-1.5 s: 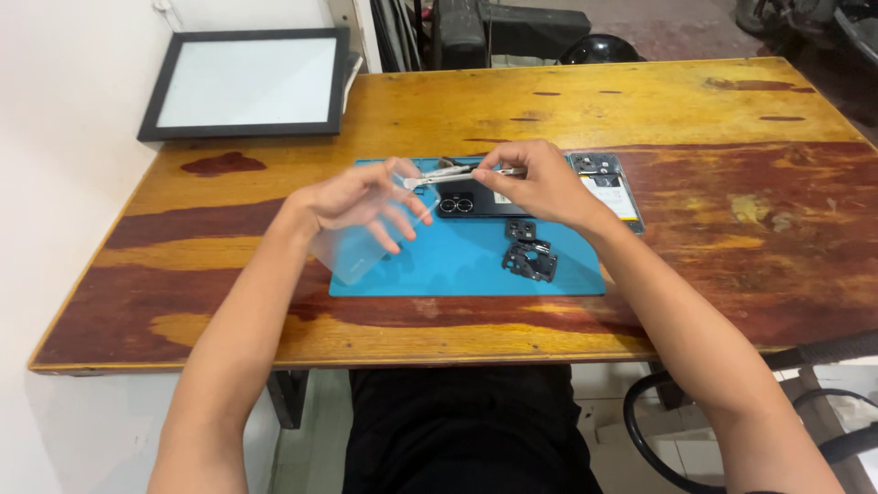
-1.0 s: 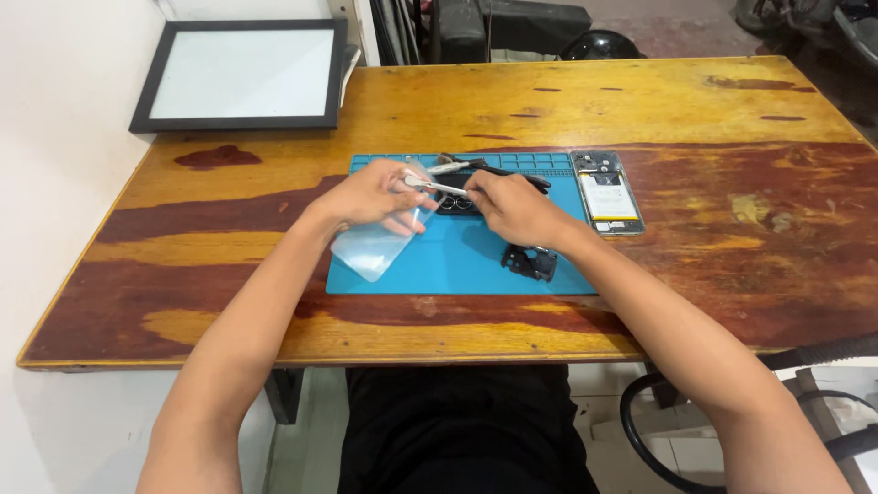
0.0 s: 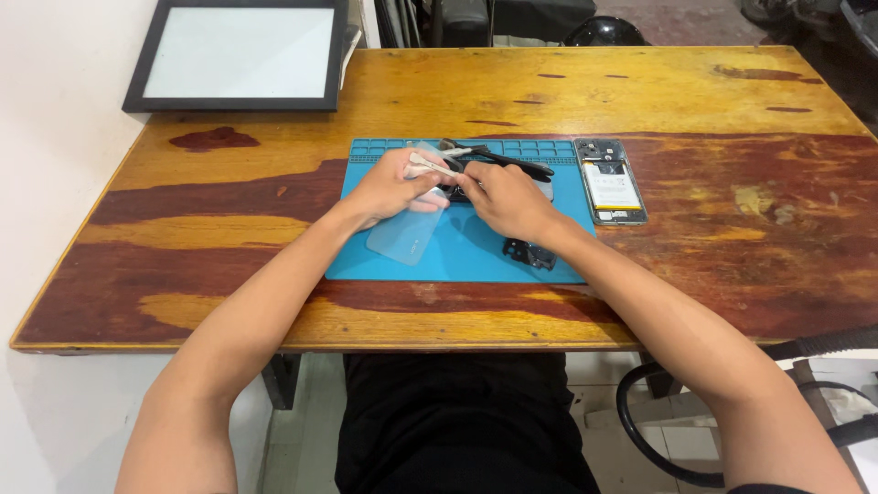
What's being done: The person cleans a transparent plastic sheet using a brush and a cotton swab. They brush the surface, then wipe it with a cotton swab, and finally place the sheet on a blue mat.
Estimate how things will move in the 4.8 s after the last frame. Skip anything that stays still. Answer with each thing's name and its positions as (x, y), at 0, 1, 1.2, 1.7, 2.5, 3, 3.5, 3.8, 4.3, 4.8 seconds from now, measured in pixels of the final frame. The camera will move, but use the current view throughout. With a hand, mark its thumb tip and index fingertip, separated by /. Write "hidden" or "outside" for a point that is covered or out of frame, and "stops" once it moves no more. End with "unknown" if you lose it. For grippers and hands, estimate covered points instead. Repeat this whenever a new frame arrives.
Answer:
transparent plastic sheet: (410, 211) (401, 241) (415, 239) (416, 232) (406, 235) (404, 233) (402, 231) (402, 231) (414, 234) (438, 184)
thin metal flat-tipped tool: (458, 176) (504, 193) (518, 199) (507, 207) (501, 208) (499, 203) (495, 203) (497, 202) (499, 204) (509, 135)
left hand: (439, 176)/(447, 168) (437, 239)/(437, 213) (459, 247)/(465, 207) (426, 263)/(442, 218) (421, 261)/(439, 218) (420, 260)/(436, 214) (418, 257)/(431, 210) (422, 259)/(433, 211) (359, 246)/(360, 194) (399, 181)/(381, 170)
right hand: (461, 178)/(472, 190) (509, 192)/(504, 198) (518, 195)/(509, 191) (516, 213)/(471, 212) (512, 210)/(465, 214) (511, 207)/(468, 212) (508, 209)/(466, 213) (506, 209)/(462, 212) (498, 205)/(472, 192) (513, 142)/(508, 137)

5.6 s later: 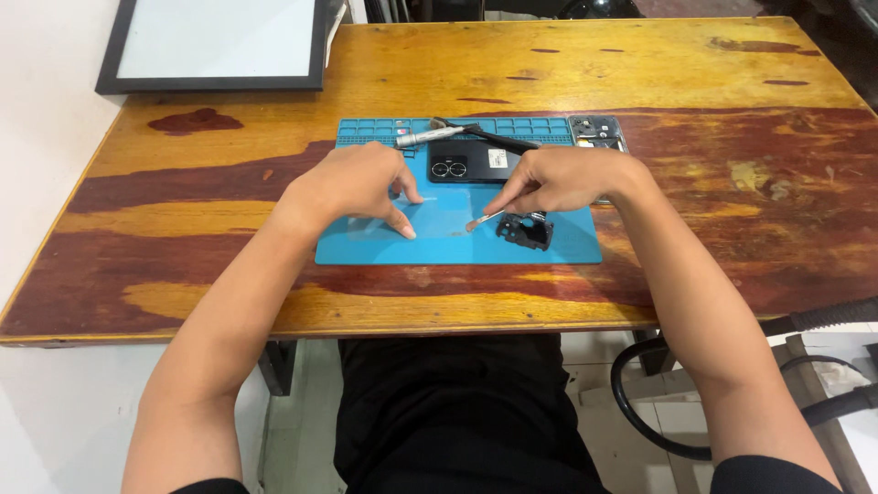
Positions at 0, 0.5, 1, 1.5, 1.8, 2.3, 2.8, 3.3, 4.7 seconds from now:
right hand: (511, 215)/(489, 214) (502, 224)/(478, 222) (499, 221)/(474, 222) (503, 222)/(479, 220) (500, 221)/(478, 219) (501, 220)/(477, 221) (502, 221)/(475, 219) (497, 228)/(469, 228) (494, 226)/(469, 224)

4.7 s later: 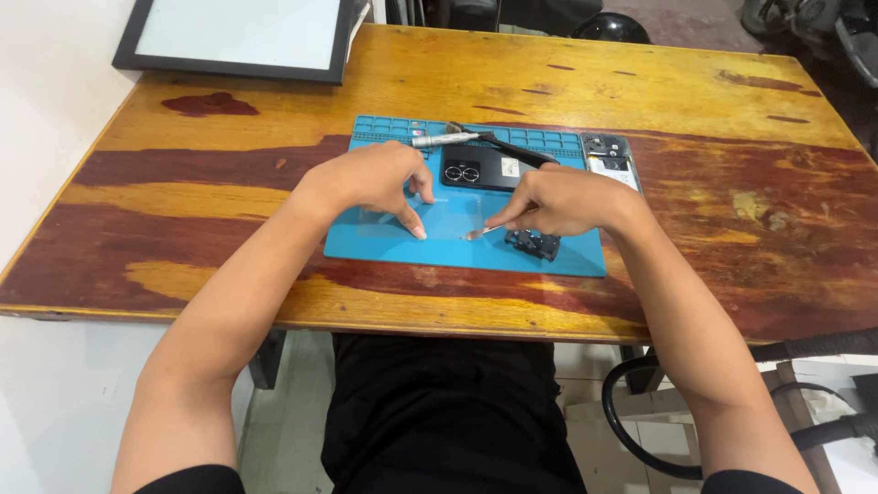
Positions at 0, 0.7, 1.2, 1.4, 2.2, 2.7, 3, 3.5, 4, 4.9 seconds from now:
thin metal flat-tipped tool: (506, 222) (507, 224) (431, 216) (419, 218) (512, 201) (500, 214) (496, 216) (497, 214) (493, 203) (509, 192)
left hand: (415, 240)/(424, 200) (415, 240)/(420, 204) (458, 120)/(463, 157) (466, 130)/(469, 163) (451, 186)/(441, 175) (435, 225)/(454, 164) (435, 224)/(453, 163) (434, 226)/(452, 162) (422, 213)/(436, 155) (397, 243)/(431, 190)
right hand: (505, 231)/(480, 228) (508, 234)/(484, 229) (438, 224)/(416, 209) (432, 227)/(400, 214) (506, 205)/(538, 207) (493, 221)/(525, 221) (486, 224)/(513, 222) (486, 221)/(514, 223) (487, 210)/(519, 213) (502, 196)/(530, 202)

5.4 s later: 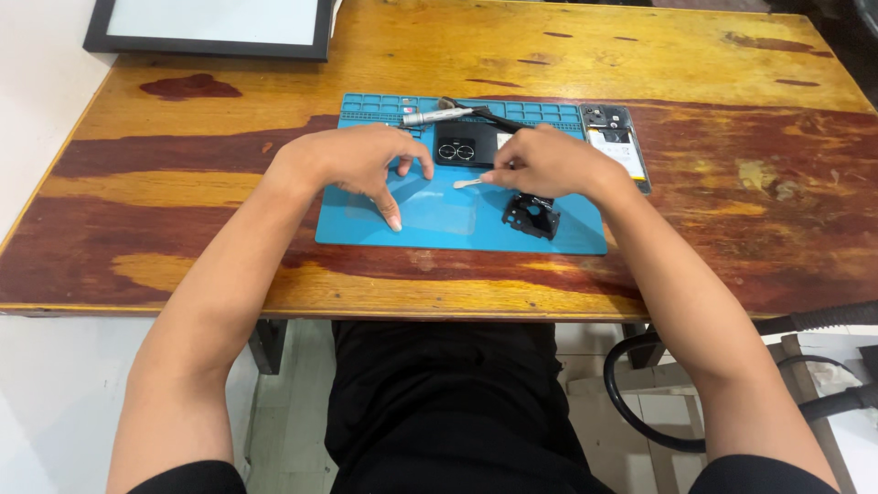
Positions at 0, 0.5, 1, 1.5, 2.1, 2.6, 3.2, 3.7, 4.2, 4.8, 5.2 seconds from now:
thin metal flat-tipped tool: (495, 177) (511, 196) (497, 212) (502, 212) (494, 214) (477, 212) (460, 204) (457, 210) (464, 210) (479, 203) (469, 209)
left hand: (392, 233)/(426, 176) (391, 230)/(420, 178) (390, 232)/(419, 179) (388, 237)/(391, 188) (389, 241)/(387, 189) (391, 242)/(389, 185) (392, 244)/(393, 185) stops
right hand: (486, 183)/(517, 191) (508, 202)/(531, 204) (488, 219)/(521, 216) (493, 219)/(531, 218) (482, 221)/(531, 220) (472, 217)/(522, 218) (450, 211)/(479, 214) (449, 212)/(477, 214) (455, 215)/(490, 216) (462, 215)/(492, 216) (453, 216)/(488, 219)

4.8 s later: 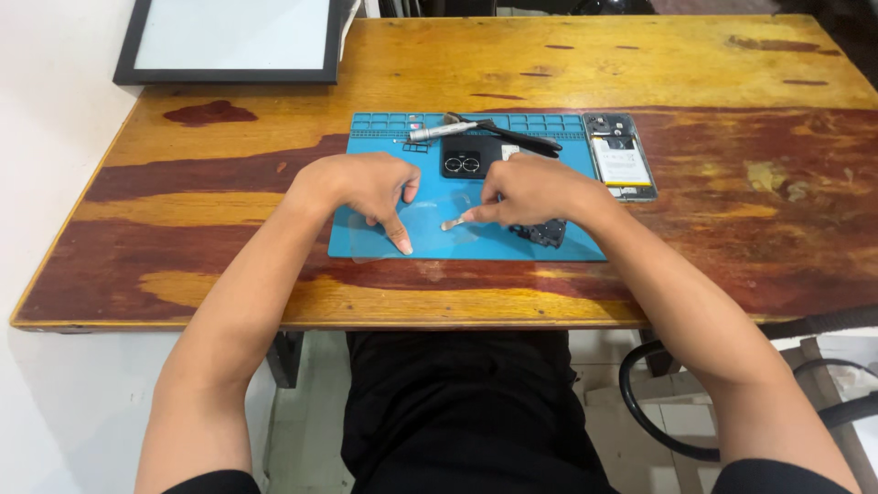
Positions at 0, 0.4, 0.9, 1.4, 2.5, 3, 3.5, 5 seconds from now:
transparent plastic sheet: (416, 226) (415, 228) (413, 234) (411, 231) (421, 229) (427, 233) (432, 221) (435, 224)
thin metal flat-tipped tool: (481, 213) (471, 219) (481, 216) (469, 218) (463, 209) (471, 197) (482, 188) (427, 197)
left hand: (401, 256)/(400, 201) (402, 258)/(401, 202) (401, 260)/(400, 205) (398, 259)/(398, 203) (407, 249)/(419, 194) (420, 248)/(444, 186) (358, 223)/(331, 183) (366, 217)/(340, 155)
right hand: (465, 225)/(495, 224) (457, 226)/(491, 228) (479, 219)/(489, 215) (465, 223)/(479, 219) (460, 216)/(476, 208) (465, 203)/(481, 196) (471, 195)/(487, 191) (416, 205)/(435, 197)

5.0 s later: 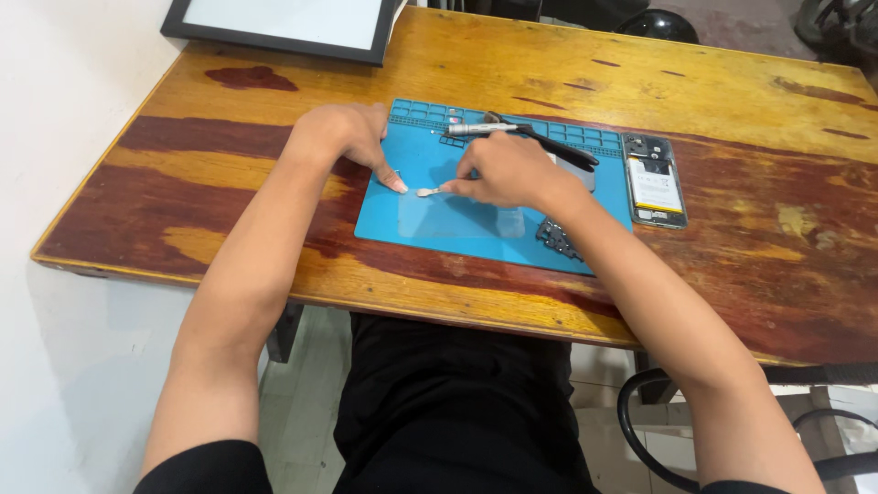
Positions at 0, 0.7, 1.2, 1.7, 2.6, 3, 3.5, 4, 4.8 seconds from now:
thin metal flat-tipped tool: (460, 187) (460, 195) (467, 208) (449, 208) (445, 211) (445, 212) (443, 219) (446, 214) (447, 201)
right hand: (448, 193)/(467, 188) (452, 204)/(470, 195) (451, 216)/(470, 207) (435, 218)/(457, 210) (431, 220)/(457, 211) (427, 223)/(456, 213) (429, 229)/(456, 220) (431, 224)/(460, 219) (429, 211)/(455, 202)

